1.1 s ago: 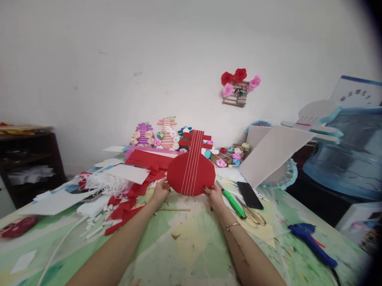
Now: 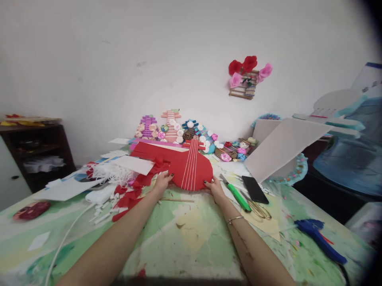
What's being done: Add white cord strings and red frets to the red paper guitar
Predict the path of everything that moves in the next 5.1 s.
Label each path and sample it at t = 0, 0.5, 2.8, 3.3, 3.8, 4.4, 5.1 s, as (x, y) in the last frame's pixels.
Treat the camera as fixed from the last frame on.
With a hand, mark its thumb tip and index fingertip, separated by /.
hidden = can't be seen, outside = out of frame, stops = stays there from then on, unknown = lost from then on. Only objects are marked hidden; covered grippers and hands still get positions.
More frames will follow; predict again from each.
red paper guitar: (191, 168) (190, 161) (189, 176) stops
white paper sheet with tangled white cord: (127, 167) (127, 167) (127, 167) hidden hidden (139, 136) (156, 153)
left hand: (176, 175)/(175, 174) (176, 171)/(174, 171) (142, 153)/(144, 149) unknown
right hand: (203, 182)/(207, 175) (194, 180)/(196, 180) (206, 184)/(208, 180) (206, 184)/(208, 180) (204, 182)/(209, 179) stops

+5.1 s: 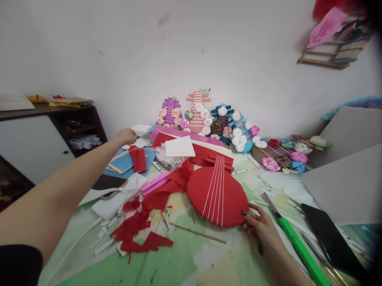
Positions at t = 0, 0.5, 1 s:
left hand: (146, 140)/(139, 140) (131, 160)/(123, 156) (117, 158)/(113, 153)

